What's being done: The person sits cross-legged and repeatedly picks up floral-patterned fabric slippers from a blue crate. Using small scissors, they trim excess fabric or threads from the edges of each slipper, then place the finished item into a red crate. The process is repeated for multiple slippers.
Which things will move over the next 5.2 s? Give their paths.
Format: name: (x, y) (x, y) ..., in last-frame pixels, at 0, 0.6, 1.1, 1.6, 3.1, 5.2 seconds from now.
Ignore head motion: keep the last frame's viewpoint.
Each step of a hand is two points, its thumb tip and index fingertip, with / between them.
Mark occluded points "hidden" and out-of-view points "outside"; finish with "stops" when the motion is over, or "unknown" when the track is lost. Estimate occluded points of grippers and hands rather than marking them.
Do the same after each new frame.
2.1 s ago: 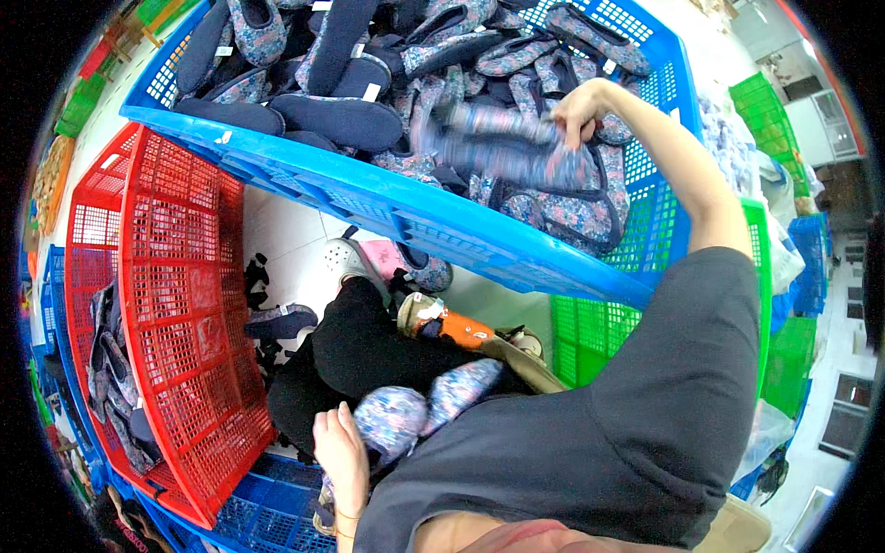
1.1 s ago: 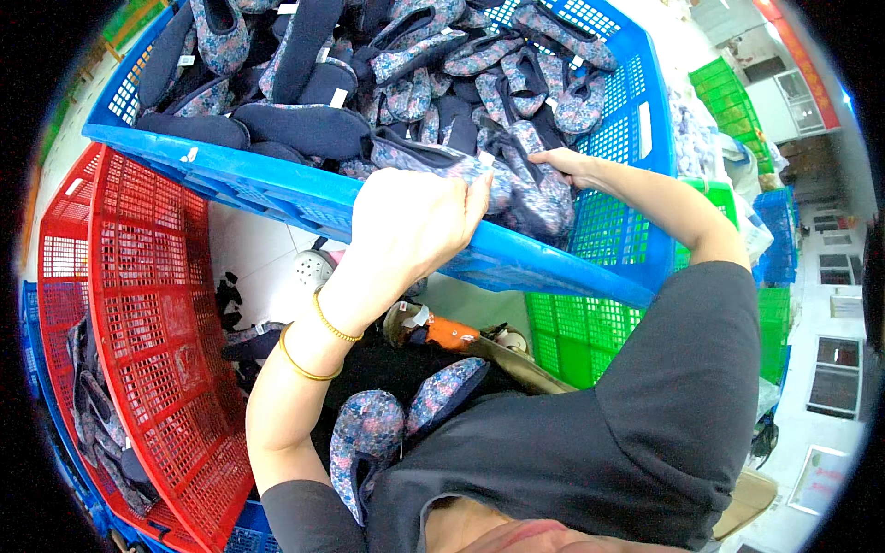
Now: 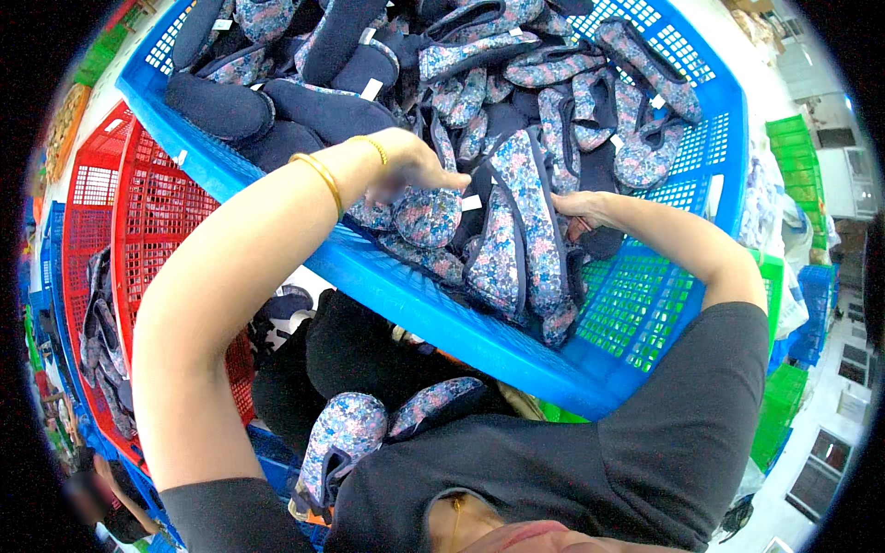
bunch of floral slippers: (517, 228) (509, 222) (510, 217) (509, 193) outside (478, 526)
floral slipper with navy sole: (426, 196) (464, 195) (467, 200) (479, 181) hidden hidden
left hand: (473, 184)/(403, 184) (474, 214)/(442, 205) (498, 199)/(453, 189) (518, 163)/(475, 192) outside outside
right hand: (536, 190)/(547, 218) (547, 222)/(552, 240) (556, 207)/(534, 238) (542, 188)/(522, 220) outside (350, 470)/(325, 442)

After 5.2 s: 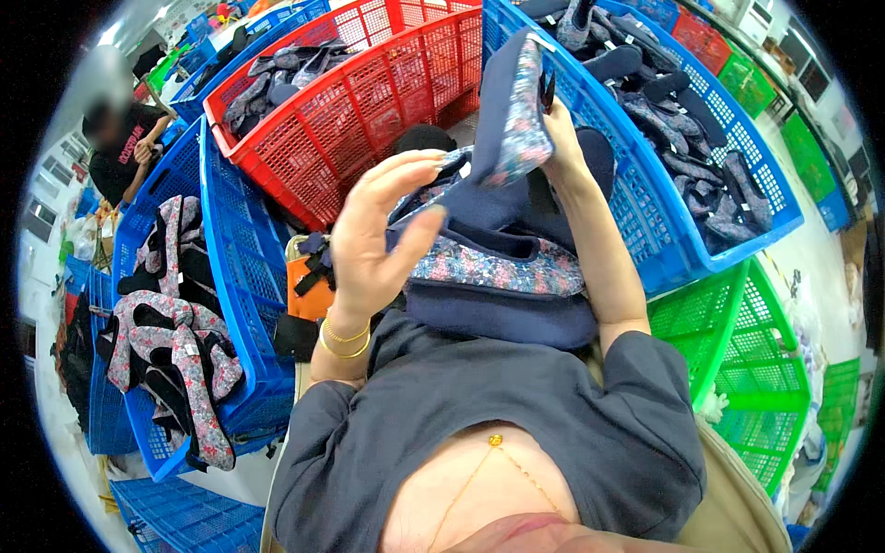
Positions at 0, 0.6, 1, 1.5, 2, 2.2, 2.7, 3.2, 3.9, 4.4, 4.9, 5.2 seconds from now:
small dark thread scissors: (548, 91) (494, 130) (535, 180) (528, 173) (520, 187) (510, 187) (513, 198) (519, 182) (471, 201) (494, 204) (504, 155) (511, 122)
floral slipper with navy sole: (512, 113) (470, 178) (478, 190) (472, 188) (468, 189) (467, 188) (469, 187) (465, 187) (468, 186) (469, 186) (410, 137) (366, 180)
navy fabric strip: hidden (497, 239) (496, 251) (494, 236) (449, 210) (444, 206) (473, 230) (449, 232) (438, 209) (383, 171) hidden hidden
left hand: (437, 220)/(428, 170) (467, 239)/(459, 202) (466, 250)/(471, 219) (469, 225)/(479, 206) (445, 187)/(451, 176) (447, 187)/(452, 177) (457, 222)/(475, 185) (436, 202)/(455, 196) (452, 199)/(466, 190) (385, 162)/(384, 152) (393, 149)/(412, 125) (344, 190)/(427, 165)
right hand: (520, 100)/(518, 91) (492, 139)/(490, 122) (503, 202)/(503, 205) (494, 184)/(494, 188) (517, 207)/(518, 175) (506, 204)/(511, 171) (510, 221)/(508, 184) (512, 201)/(518, 169) (474, 223)/(478, 193) (477, 227)/(485, 201) (451, 243)/(439, 207) (469, 130)/(463, 119)

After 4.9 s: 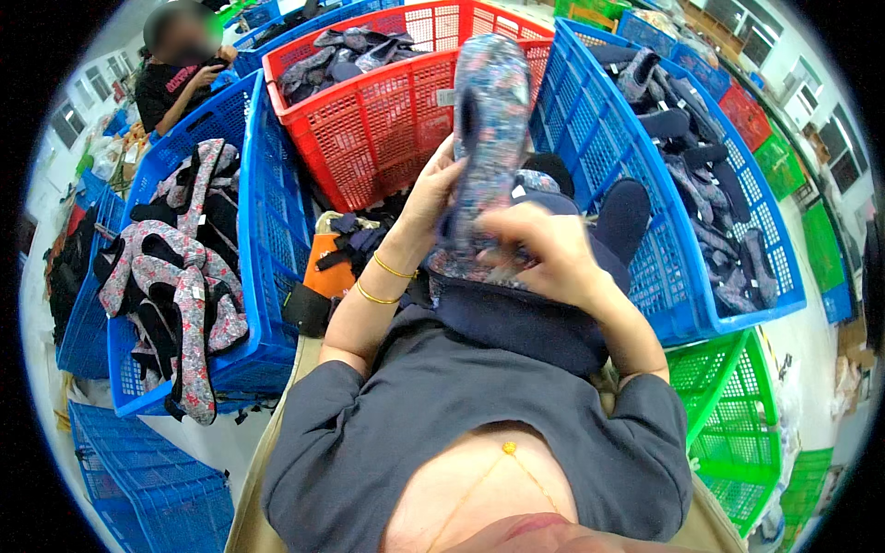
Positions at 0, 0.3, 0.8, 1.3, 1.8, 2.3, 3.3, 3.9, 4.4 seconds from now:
small dark thread scissors: (566, 185) (581, 158) (522, 152) (498, 195) hidden hidden hidden hidden (621, 186)
floral slipper with navy sole: (487, 145) (442, 172) (424, 190) (426, 197) (439, 127) hidden hidden hidden hidden
floral slipper with navy sole: hidden hidden hidden hidden (505, 221) (493, 222) (497, 179) (463, 143) (510, 144)
left hand: (467, 152)/(485, 135) (418, 175)/(502, 175) (411, 205)/(438, 210) (433, 218)/(427, 223) (426, 100)/(462, 95) (466, 150)/(470, 135) (437, 155)/(458, 149) (444, 137)/(441, 105) (433, 123)/(428, 76)
right hand: (502, 252)/(502, 216) (545, 155)/(538, 143) (524, 172)/(524, 149) (486, 212)/(506, 179) (611, 170)/(607, 156) (557, 205)/(567, 205) (558, 236)/(553, 226) (517, 223)/(521, 184) (592, 184)/(584, 168)

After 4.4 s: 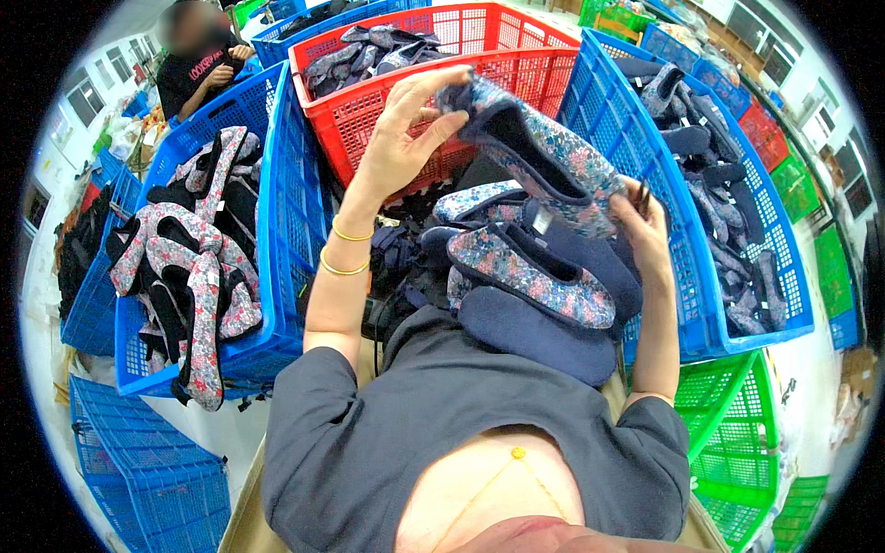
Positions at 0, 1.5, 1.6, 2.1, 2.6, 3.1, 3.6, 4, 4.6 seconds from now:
small dark thread scissors: (643, 200) (501, 238) (502, 236) (498, 233) (500, 226) (536, 204) (579, 192) (581, 195) (633, 192)
floral slipper with navy sole: (536, 152) (533, 202) (533, 202) (538, 205) (539, 207) (528, 204) (478, 120) (458, 116) hidden
left hand: (462, 126)/(460, 78) (470, 215)/(477, 220) (473, 217)/(480, 222) (479, 228)/(484, 232) (479, 233)/(480, 236) (440, 201)/(440, 193) (490, 162)/(491, 138) (456, 169)/(460, 131) outside
right hand: (615, 197)/(608, 180) (513, 226)/(494, 252) (513, 222)/(494, 248) (508, 219)/(492, 243) (510, 225)/(497, 247) (520, 213)/(527, 206) (553, 194)/(541, 186) (553, 197)/(542, 194) (603, 193)/(600, 188)

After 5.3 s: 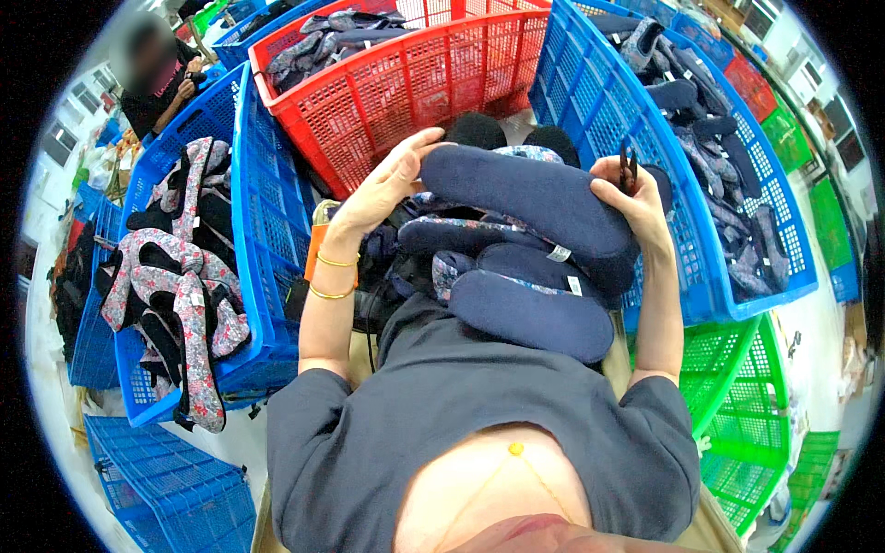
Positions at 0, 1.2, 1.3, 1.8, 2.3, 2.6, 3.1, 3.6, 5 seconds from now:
small dark thread scissors: (628, 167) (557, 193) (558, 203) (558, 185) (548, 201) (568, 200) (538, 240) (514, 242) hidden
floral slipper with navy sole: (531, 194) (492, 187) (493, 191) (491, 192) (490, 194) stops
navy fabric strip: hidden (524, 234) (529, 246) (530, 253) (516, 261) (509, 264) (495, 269) (503, 279) hidden
left hand: (415, 152)/(439, 134) (479, 241)/(500, 227) (480, 240)/(500, 221) (507, 248)/(511, 225) (502, 242)/(511, 217) (503, 239)/(518, 225) (488, 247)/(510, 239) (490, 262)/(513, 251) (510, 249)/(500, 219)
right hand: (596, 184)/(597, 172) (530, 202)/(521, 191) (532, 205)/(520, 200) (534, 193)/(516, 187) (528, 204)/(520, 191) (552, 218)/(554, 189) (541, 255)/(548, 227) (527, 260)/(528, 235) (518, 224)/(521, 231)

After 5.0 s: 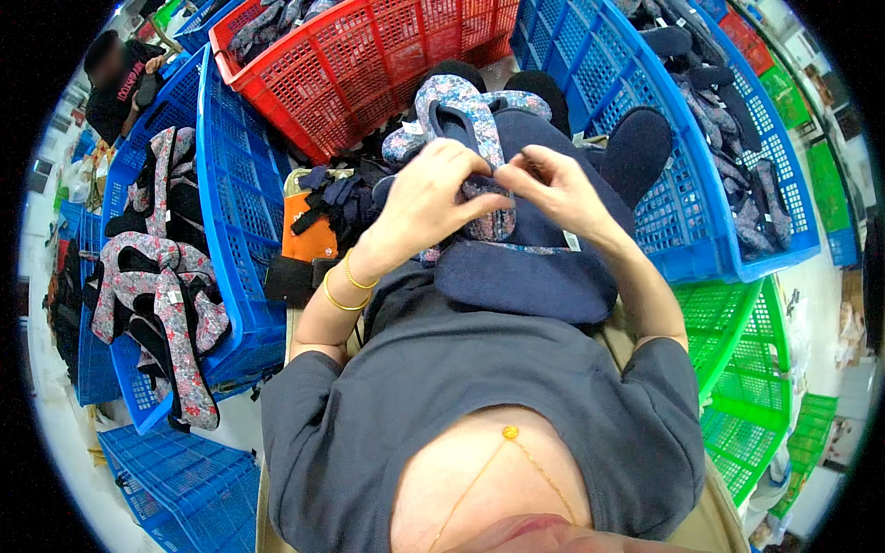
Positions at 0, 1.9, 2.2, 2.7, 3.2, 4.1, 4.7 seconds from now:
small dark thread scissors: hidden hidden (523, 166) (525, 177) (537, 155) (597, 118) hidden
floral slipper with navy sole: (467, 152) (473, 150) (472, 153) (474, 155) (475, 156) (541, 103) (503, 103)
left hand: (493, 204)/(480, 171) (474, 186)/(451, 163) (480, 185)/(474, 164) (491, 195)/(482, 173) (500, 205)/(494, 182) (476, 165)/(488, 134) (499, 186)/(506, 154)
right hand: (502, 176)/(506, 183) (520, 148)/(531, 141) (507, 181)/(532, 156) (523, 195)/(545, 173) (532, 173)/(543, 159) (553, 120)/(541, 110) (507, 151)/(530, 134)

